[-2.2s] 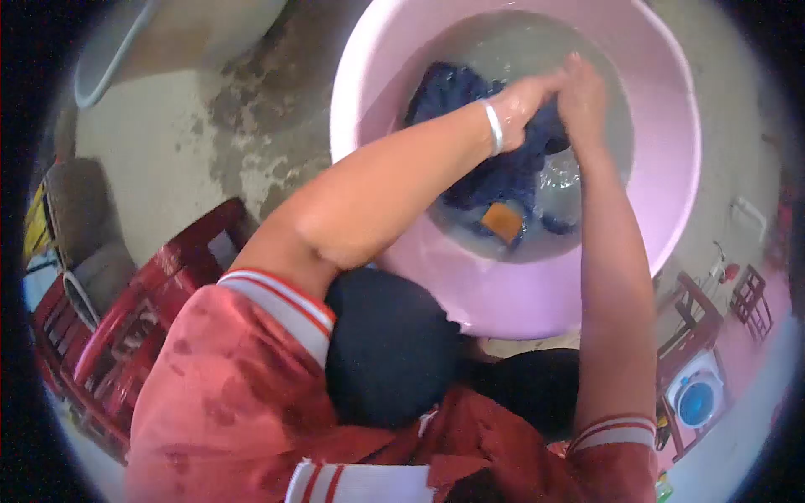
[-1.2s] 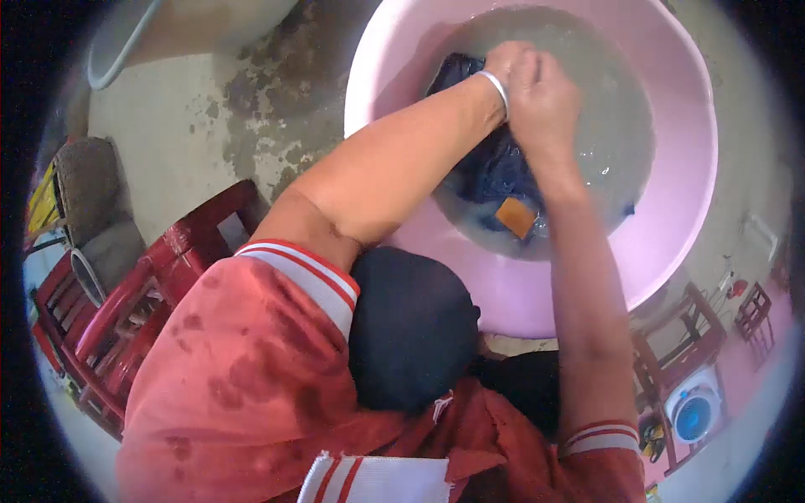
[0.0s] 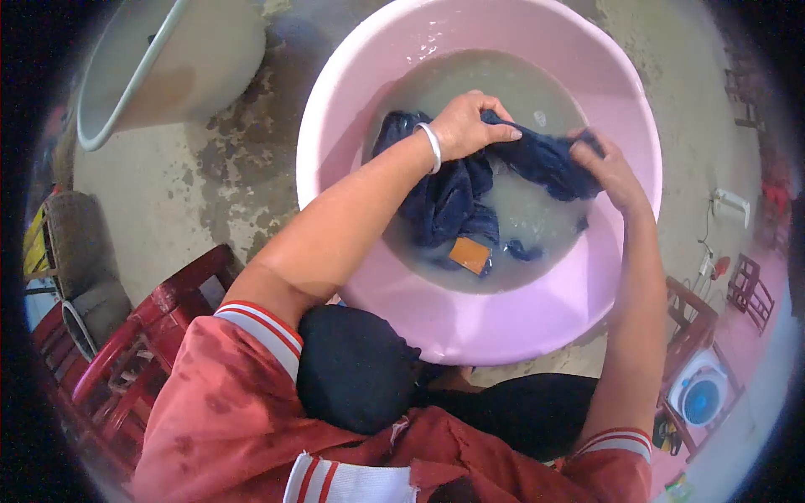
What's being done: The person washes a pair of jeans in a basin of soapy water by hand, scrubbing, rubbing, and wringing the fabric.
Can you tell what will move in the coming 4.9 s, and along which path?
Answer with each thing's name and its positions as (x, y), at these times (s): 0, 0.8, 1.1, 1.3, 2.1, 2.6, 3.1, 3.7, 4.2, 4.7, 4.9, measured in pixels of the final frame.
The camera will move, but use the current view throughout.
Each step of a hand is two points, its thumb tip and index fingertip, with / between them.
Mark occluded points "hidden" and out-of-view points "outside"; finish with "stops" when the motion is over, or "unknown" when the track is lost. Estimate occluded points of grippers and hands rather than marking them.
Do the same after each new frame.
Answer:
dark blue jeans: (458, 186) (442, 211) (439, 212) (460, 197) (457, 185) (465, 203) (442, 197) (453, 197) (458, 183) (434, 210) (460, 209)
left hand: (512, 138)/(509, 125) (475, 119)/(465, 117) (481, 113)/(474, 107) (452, 87)/(463, 98) (449, 94)/(461, 103) (468, 96)/(474, 114) (447, 92)/(471, 109) (476, 88)/(487, 103) (497, 113)/(498, 118) (467, 98)/(479, 102) (493, 107)/(498, 122)
right hand: (577, 143)/(575, 134) (454, 81)/(457, 100) (436, 82)/(447, 99) (516, 80)/(520, 87) (488, 115)/(493, 108) (482, 87)/(486, 104) (443, 123)/(448, 119) (487, 95)/(500, 104) (558, 133)/(553, 114) (453, 96)/(458, 99) (512, 95)/(517, 98)

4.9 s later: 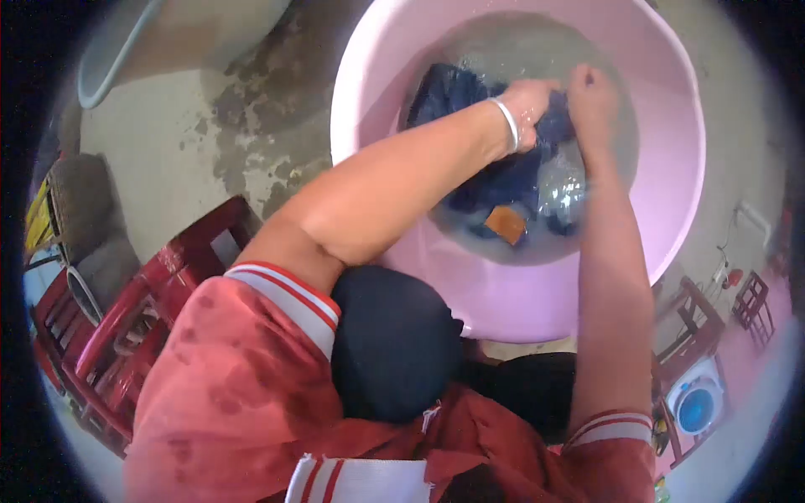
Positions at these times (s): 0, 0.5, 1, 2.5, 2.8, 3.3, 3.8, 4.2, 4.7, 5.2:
dark blue jeans: (503, 176) (504, 156) (472, 176) (477, 174) (489, 171) (525, 116) (523, 129) (511, 160) (519, 149) (509, 164)
left hand: (550, 75)/(552, 90) (550, 111)/(545, 95) (517, 52)/(528, 72) (528, 38)/(539, 74) (540, 88)/(537, 89) (586, 21)/(571, 27) (517, 42)/(526, 52) (559, 74)/(576, 84) (548, 59)/(538, 68) (535, 61)/(545, 75)
right hand: (572, 66)/(576, 70) (601, 127)/(599, 118) (521, 75)/(520, 90) (527, 97)/(520, 92) (539, 67)/(537, 77) (603, 93)/(598, 99) (586, 100)/(573, 90) (557, 68)/(556, 72) (571, 98)/(571, 97) (554, 54)/(553, 63)

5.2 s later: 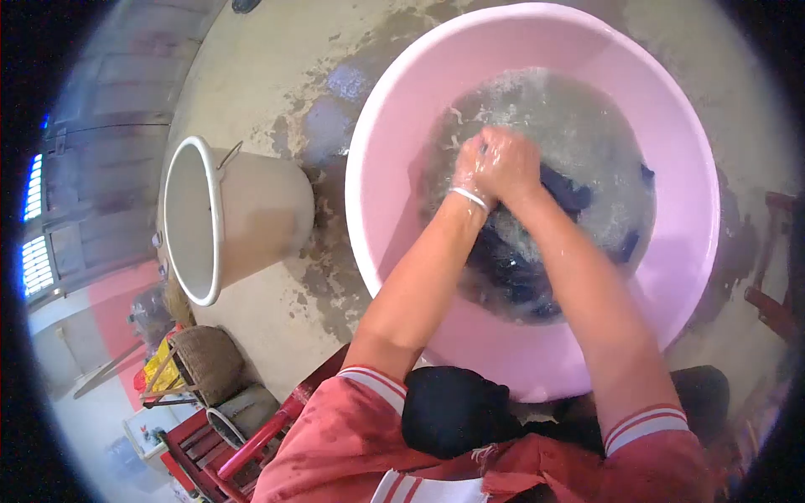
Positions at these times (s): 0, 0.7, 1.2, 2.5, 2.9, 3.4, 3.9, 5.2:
dark blue jeans: (513, 245) (524, 267) (507, 211) (517, 205) (516, 217) (505, 242) (512, 240) (547, 210)
left hand: (483, 144)/(500, 148) (458, 123)/(475, 137) (467, 130)/(491, 133) (466, 135)/(484, 134) (459, 140)/(475, 141) (458, 142)/(475, 139) (466, 142)/(489, 139) (497, 152)/(499, 137)
right hand: (478, 138)/(488, 141) (476, 202)/(484, 196) (542, 97)/(556, 97) (529, 134)/(520, 121) (499, 138)/(497, 136) (466, 141)/(469, 144) (461, 135)/(473, 147) (468, 217)/(464, 201)

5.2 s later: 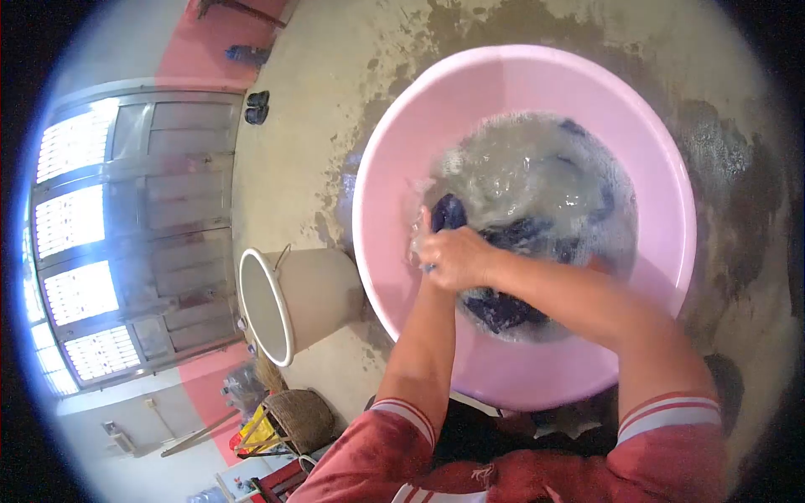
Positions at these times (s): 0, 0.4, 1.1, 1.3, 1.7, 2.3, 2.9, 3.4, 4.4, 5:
dark blue jeans: (509, 239) (530, 248) (517, 284) (526, 243) (518, 270) (532, 253) (530, 271) (518, 278) hidden hidden
left hand: (452, 208)/(457, 192) (476, 196)/(491, 190) (449, 209)/(469, 196) (473, 201)/(495, 197) (461, 204)/(481, 200) (510, 225)/(512, 228) (457, 195)/(470, 184) (433, 176)/(450, 162) unknown
right hand: (434, 270)/(432, 257) (476, 165)/(484, 164) (447, 245)/(451, 242) (491, 166)/(501, 163) (441, 226)/(445, 214) (498, 204)/(507, 188) (470, 199)/(481, 194) (437, 188)/(438, 199) unknown

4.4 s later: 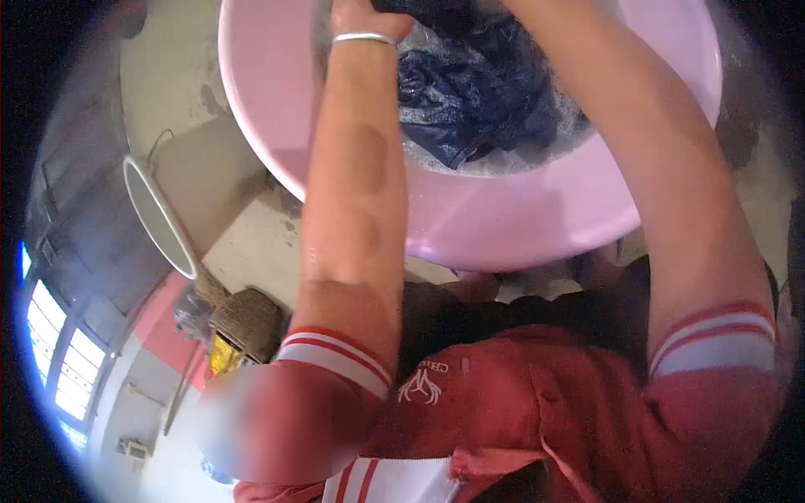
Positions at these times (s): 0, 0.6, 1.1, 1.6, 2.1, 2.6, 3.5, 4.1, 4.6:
dark blue jeans: hidden hidden (441, 97) (429, 57) (441, 58) (441, 88) (455, 51) (428, 53) (420, 42)

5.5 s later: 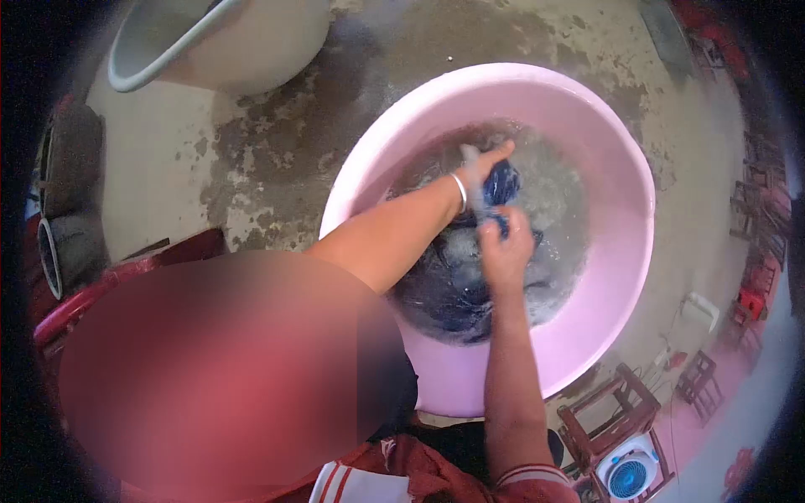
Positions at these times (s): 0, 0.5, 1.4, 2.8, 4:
dark blue jeans: (459, 258) (487, 233) (486, 238) (484, 232) (550, 256)
left hand: (513, 153)/(515, 173) (539, 171)/(530, 177) (526, 161)/(522, 174) (511, 158)/(516, 177) (522, 197)/(515, 169)
right hand: (496, 215)/(502, 206) (567, 202)/(568, 211) (555, 164)/(558, 169) (539, 209)/(540, 201) (619, 275)/(627, 275)

